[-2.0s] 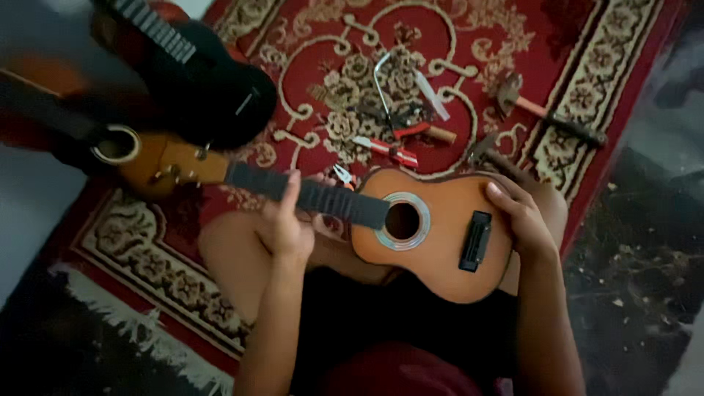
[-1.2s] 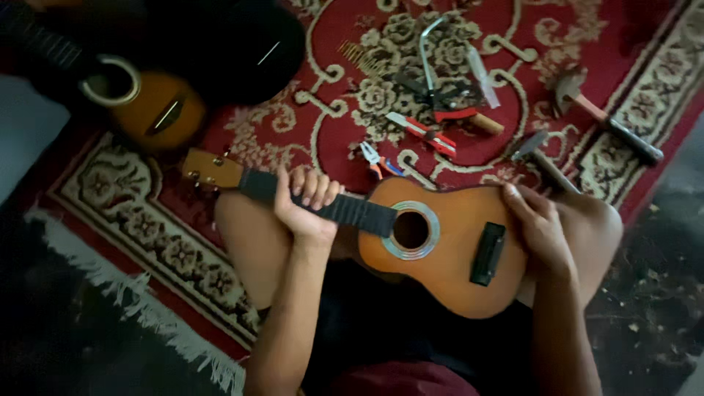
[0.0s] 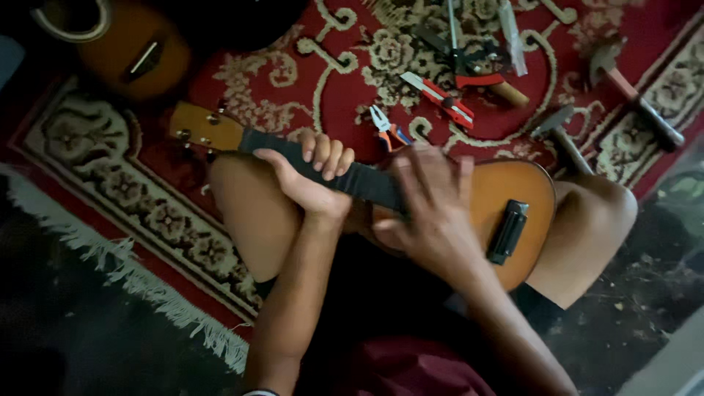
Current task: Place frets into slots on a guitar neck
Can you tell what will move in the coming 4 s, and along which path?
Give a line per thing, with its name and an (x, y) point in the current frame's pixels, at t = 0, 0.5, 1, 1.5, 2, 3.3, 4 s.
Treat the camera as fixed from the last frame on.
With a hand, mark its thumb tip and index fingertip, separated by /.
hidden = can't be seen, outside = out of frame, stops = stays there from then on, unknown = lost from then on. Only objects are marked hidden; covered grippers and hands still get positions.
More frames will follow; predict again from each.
small orange guitar with a dark fretboard: (385, 189) (379, 172) (392, 186) (391, 192) (389, 180) (370, 155) (376, 172)
left hand: (257, 153)/(310, 162) (238, 156)/(287, 164) (281, 159)/(293, 151) (256, 187)/(301, 117) (250, 183)/(309, 122) (249, 148)/(307, 154) (248, 159)/(303, 163)
right hand: (376, 225)/(400, 163) (397, 221)/(447, 174) (306, 259)/(315, 197) (280, 228)/(283, 145) (311, 174)/(298, 153) outside (343, 13)/outside

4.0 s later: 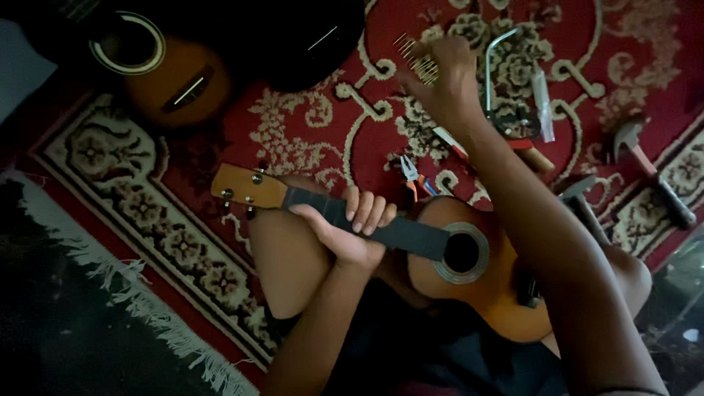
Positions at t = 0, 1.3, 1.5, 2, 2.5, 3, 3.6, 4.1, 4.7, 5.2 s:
small orange guitar with a dark fretboard: (425, 241) (472, 313) (473, 314) (475, 313) (475, 315) (473, 311) stops
short brass fret wire: hidden (317, 261) (336, 259) (336, 252) (335, 255) (311, 242) (333, 243) stops
left hand: (295, 209)/(351, 221) (317, 267)/(307, 257) (344, 268)/(335, 248) (334, 264)/(325, 243) (330, 265)/(319, 249) (309, 245)/(305, 232) (333, 250)/(322, 222) stops
right hand: (402, 72)/(414, 55) (329, 268)/(334, 242) (335, 269)/(338, 244) (336, 273)/(338, 243) (334, 276)/(335, 248) (330, 263)/(340, 242) stops

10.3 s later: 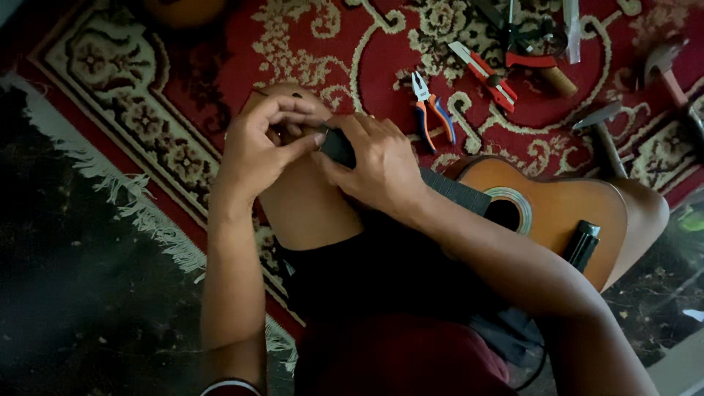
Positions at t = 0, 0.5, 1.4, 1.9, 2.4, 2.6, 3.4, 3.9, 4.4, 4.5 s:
small orange guitar with a dark fretboard: (465, 196) (466, 197) (467, 199) (467, 201) (467, 199) (458, 197) (463, 200) (463, 199) (451, 210) (453, 210)
small cross-peen hammer with a wooden handle: (606, 137) (606, 137) (606, 137) (606, 137) (606, 137) (606, 137) (602, 140) outside (372, 120) (372, 120)
left hand: (331, 139)/(316, 108) (326, 140)/(315, 112) (282, 127)/(278, 124) (289, 139)/(321, 157) (322, 134)/(314, 146) (317, 136)/(315, 126) (324, 135)/(327, 131) (325, 135)/(326, 130) (322, 137)/(320, 127) (324, 136)/(324, 141)
right hand: (321, 151)/(329, 124) (319, 154)/(329, 125) (320, 156)/(330, 126) (321, 161)/(331, 122) (337, 154)/(332, 116) (379, 82)/(373, 81) (600, 140)/(614, 135) outside (348, 132)/(370, 121) (348, 132)/(370, 122)

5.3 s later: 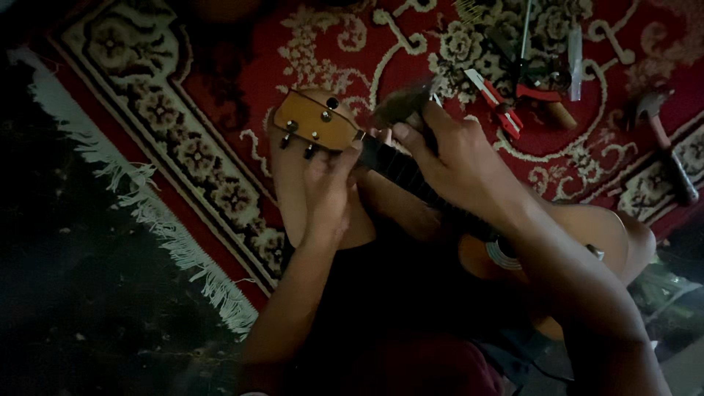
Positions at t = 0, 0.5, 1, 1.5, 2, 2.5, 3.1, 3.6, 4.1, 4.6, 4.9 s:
small orange guitar with a dark fretboard: (473, 225) (468, 225) (463, 232) (461, 235) (465, 234) (465, 232) (466, 232) (463, 231) (467, 231) stops
small cross-peen hammer with a wooden handle: (420, 124) (412, 135) (389, 154) (386, 163) (388, 155) (389, 148) (380, 166) (393, 141) (385, 158) (387, 162) (382, 165)
short brass fret wire: (361, 137) (355, 145) hidden hidden hidden (350, 152) (350, 150) (350, 149) hidden hidden hidden
left hand: (354, 143)/(354, 140) (338, 146)/(356, 122) (339, 152)/(360, 137) (339, 140)/(368, 136) (342, 150)/(368, 138) (339, 150)/(365, 137) (331, 150)/(356, 123) (336, 155)/(350, 133) (341, 151)/(361, 129) (346, 147)/(362, 127) (339, 150)/(363, 133)
right hand: (400, 134)/(420, 143) (390, 144)/(416, 150) (377, 165)/(392, 149) (374, 170)/(387, 155) (373, 164)/(389, 145) (373, 157)/(393, 141) (370, 176)/(381, 154) (373, 152)/(395, 147) (376, 166)/(390, 151) (373, 171)/(385, 151) (377, 179)/(386, 159)

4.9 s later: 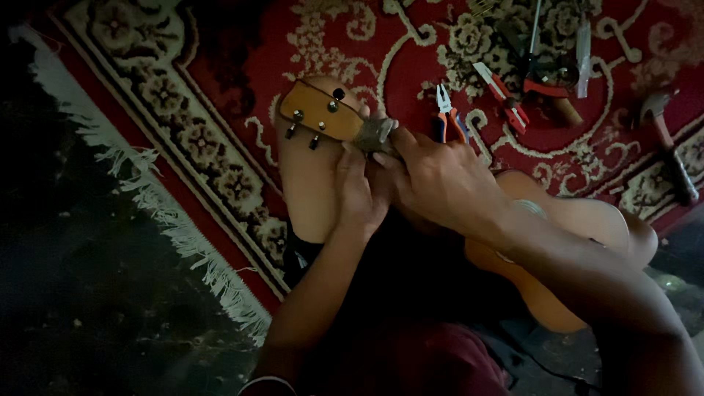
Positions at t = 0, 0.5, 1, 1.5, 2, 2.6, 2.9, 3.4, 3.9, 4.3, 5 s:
small orange guitar with a dark fretboard: (479, 221) (482, 222) (480, 218) (477, 220) (478, 222) (480, 221) (475, 220) (478, 221) (476, 218) (483, 205) (494, 204)
small cross-peen hammer with a wooden handle: (396, 152) (405, 138) (415, 133) (404, 134) (400, 143) (398, 150) (401, 135) (401, 142) (419, 125) (488, 92) (497, 134)
short brass fret wire: hidden (363, 141) (366, 132) hidden hidden hidden (360, 136) (360, 136) (361, 135) (369, 126) (368, 127)
left hand: (350, 137)/(374, 122) (348, 140)/(381, 122) (365, 133)/(372, 140) (364, 138)/(372, 140) (352, 153)/(370, 153) (346, 144)/(367, 129) (362, 147)/(375, 154) (347, 150)/(371, 144) (335, 141)/(364, 140) (377, 112)/(378, 128) (361, 129)/(376, 114)
right hand: (389, 167)/(398, 147) (390, 142)/(403, 134) (397, 143)/(418, 137) (380, 145)/(401, 132) (379, 154)/(400, 138) (385, 157)/(398, 141) (380, 143)/(399, 130) (384, 154)/(400, 133) (392, 135)/(410, 132) (472, 104)/(485, 95) (482, 141)/(495, 136)

